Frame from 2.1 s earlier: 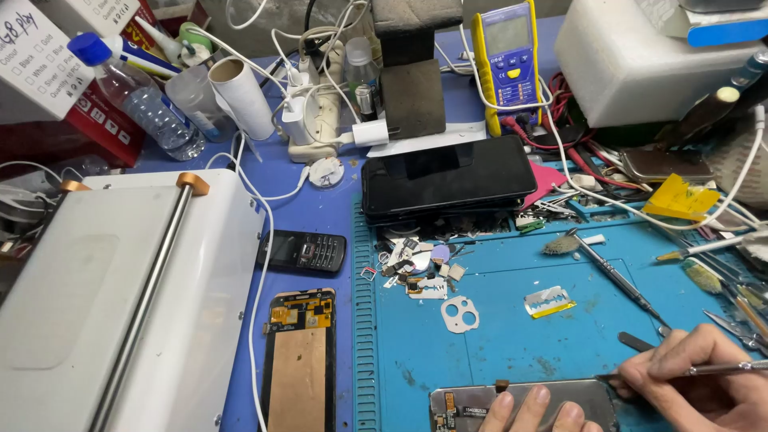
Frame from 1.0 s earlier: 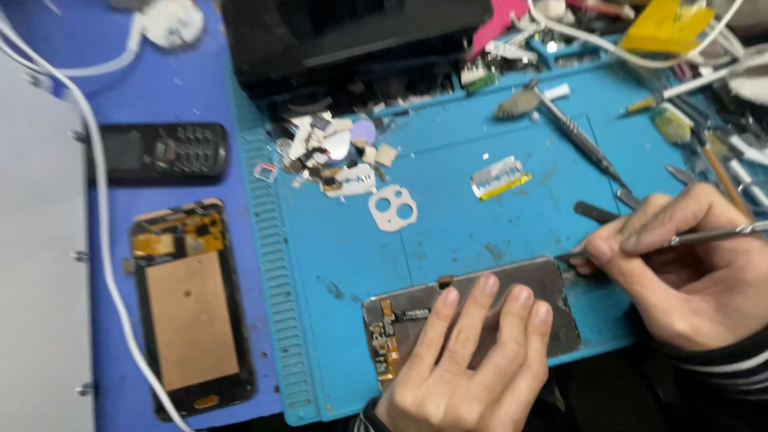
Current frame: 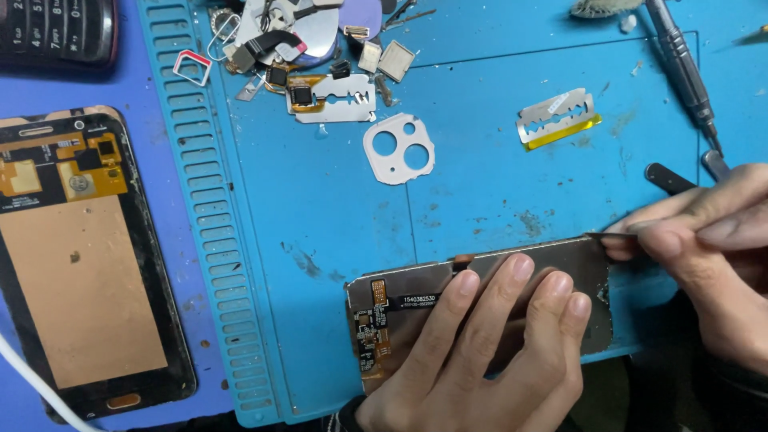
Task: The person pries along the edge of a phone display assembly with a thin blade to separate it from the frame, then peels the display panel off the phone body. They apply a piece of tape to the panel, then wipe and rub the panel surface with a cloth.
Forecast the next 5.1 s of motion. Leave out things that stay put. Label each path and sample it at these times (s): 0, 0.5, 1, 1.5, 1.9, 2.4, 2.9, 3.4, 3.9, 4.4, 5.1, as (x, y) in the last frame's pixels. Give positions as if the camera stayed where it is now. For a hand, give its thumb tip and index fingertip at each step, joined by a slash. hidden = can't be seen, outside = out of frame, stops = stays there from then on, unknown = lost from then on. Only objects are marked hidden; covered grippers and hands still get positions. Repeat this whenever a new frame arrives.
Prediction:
thin metal-handled blade tool: (690, 230) (697, 239) (694, 229) (698, 226) (715, 218) (701, 223) (698, 232) (701, 233) (703, 223) (720, 243) (694, 238)
left hand: (557, 305)/(574, 303) (557, 308)/(569, 303) (554, 308)/(568, 305) (552, 309)/(568, 304) (552, 306)/(568, 305) (554, 305)/(572, 301) (557, 309)/(572, 306) (556, 301)/(567, 300) (538, 307)/(566, 299) (543, 301)/(563, 298) (546, 302)/(567, 299)
right hand: (661, 225)/(648, 232) (675, 220)/(664, 227) (671, 217)/(664, 219) (667, 216)/(653, 227) (719, 201)/(679, 220) (671, 216)/(674, 215) (672, 228)/(664, 230) (678, 228)/(699, 216) (676, 222)/(648, 222) (678, 247)/(674, 233) (629, 236)/(658, 242)

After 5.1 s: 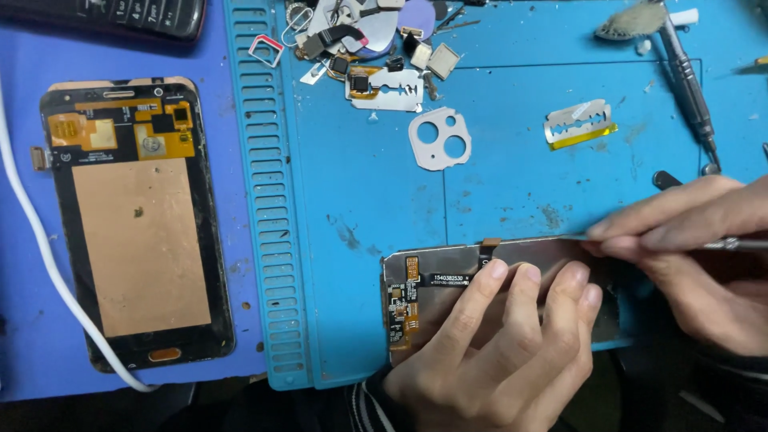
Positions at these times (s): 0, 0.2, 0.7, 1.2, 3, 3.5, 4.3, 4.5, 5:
thin metal-handled blade tool: (696, 244) (707, 210) (690, 222) (692, 227) (723, 154) (713, 162) (758, 197) (692, 196) (667, 199)
right hand: (636, 240)/(663, 246) (697, 215)/(706, 228) (646, 232)/(611, 217) (667, 221)/(637, 226) (577, 208)/(598, 206) (598, 200)/(608, 199) (630, 228)/(670, 217) (590, 223)/(629, 208) (588, 216)/(635, 191)

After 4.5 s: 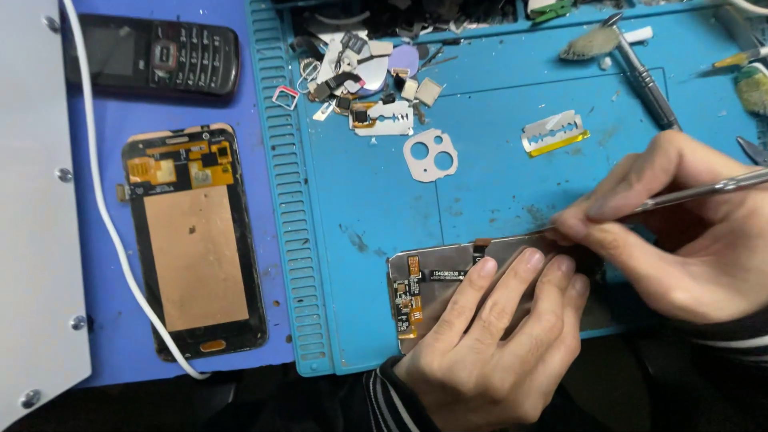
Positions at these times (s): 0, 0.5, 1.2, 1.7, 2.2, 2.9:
thin metal-handled blade tool: (666, 200) (651, 205) (631, 208) (662, 215) (667, 216) (659, 210)
left hand: (569, 303)/(577, 277) (566, 286)/(572, 272) (559, 291)/(566, 275) (560, 286)/(564, 281) stops
right hand: (585, 229)/(614, 214) (586, 225)/(623, 200) (570, 225)/(602, 201) (646, 215)/(641, 226) (657, 211)/(649, 224) (594, 224)/(596, 246)

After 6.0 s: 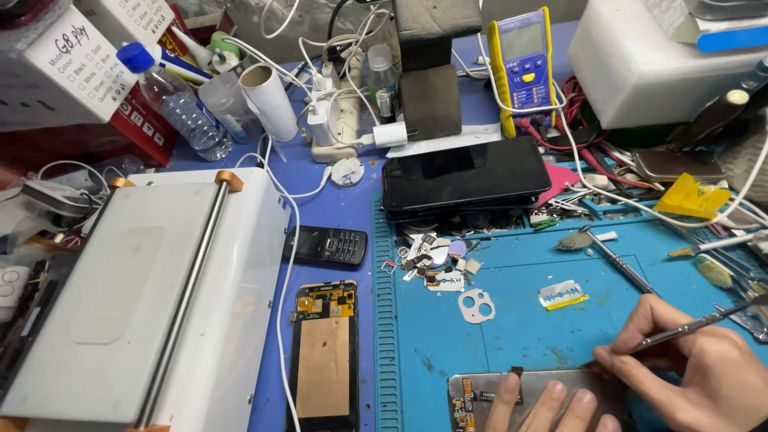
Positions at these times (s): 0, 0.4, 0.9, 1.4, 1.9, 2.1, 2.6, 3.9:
phone display panel with flex cable: (540, 404) (537, 408) (550, 417) (524, 423) stops
thin metal-handled blade tool: (678, 331) (670, 344) (692, 362) (705, 387) (704, 388) (611, 365) (621, 380) (667, 384)
left hand: (603, 413)/(608, 404) (551, 428)/(556, 416) outside/(557, 415) outside/(522, 396) outside/(515, 408) (517, 429)/(519, 411) (508, 416)/(511, 408) (517, 419)/(516, 407)
right hand: (608, 363)/(619, 369) (612, 367)/(621, 364) (638, 381)/(658, 373) (660, 389)/(660, 399) (666, 388)/(657, 402) (578, 385)/(589, 377) (589, 389)/(604, 402) (640, 390)/(630, 398)

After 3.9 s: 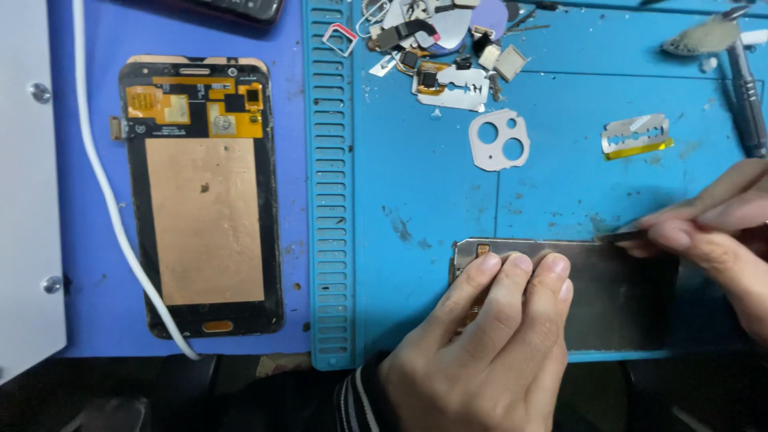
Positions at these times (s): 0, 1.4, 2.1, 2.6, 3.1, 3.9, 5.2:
phone display panel with flex cable: (565, 295) (557, 291) (559, 291) (559, 289) (550, 290) (547, 289) (565, 298)
thin metal-handled blade tool: (702, 226) (647, 215) (643, 220) (643, 216) (630, 213) (597, 211) (634, 225)
left hand: (556, 292)/(566, 280) (542, 284)/(552, 271) (544, 281)/(549, 271) (546, 280)/(548, 266) (538, 286)/(538, 264) (532, 300)/(539, 282) (545, 294)/(554, 270)
right hand: (663, 227)/(635, 229) (600, 218)/(617, 219) (611, 224)/(616, 230) (607, 224)/(609, 226) (587, 220)/(597, 232) (547, 220)/(579, 193) (588, 226)/(609, 233)

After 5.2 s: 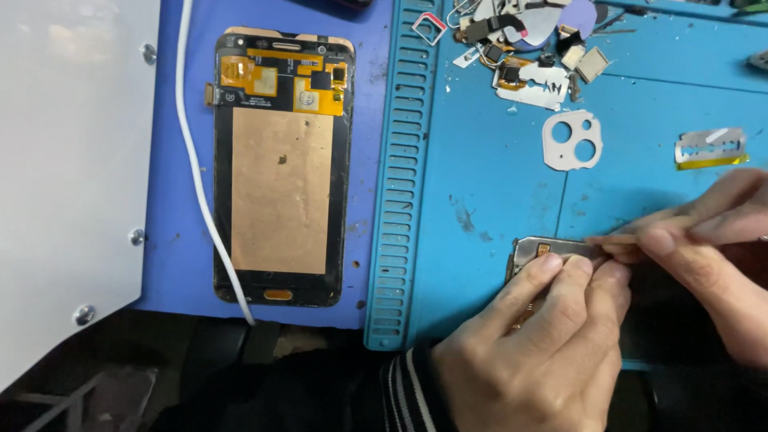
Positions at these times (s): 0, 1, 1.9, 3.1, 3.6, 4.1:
phone display panel with flex cable: (626, 302) (629, 305) (597, 258) (644, 286) (647, 317) (702, 404)
thin metal-handled blade tool: (696, 236) (710, 228) outside outside outside outside
left hand: (604, 297)/(617, 273) (618, 319)/(629, 297) (584, 247)/(589, 238) (607, 267)/(642, 277) (563, 310)/(548, 241) (602, 385)/(618, 323)
right hand: (643, 235)/(667, 243) (616, 241)/(666, 224) (750, 226)/outside outside outside outside/(755, 245)

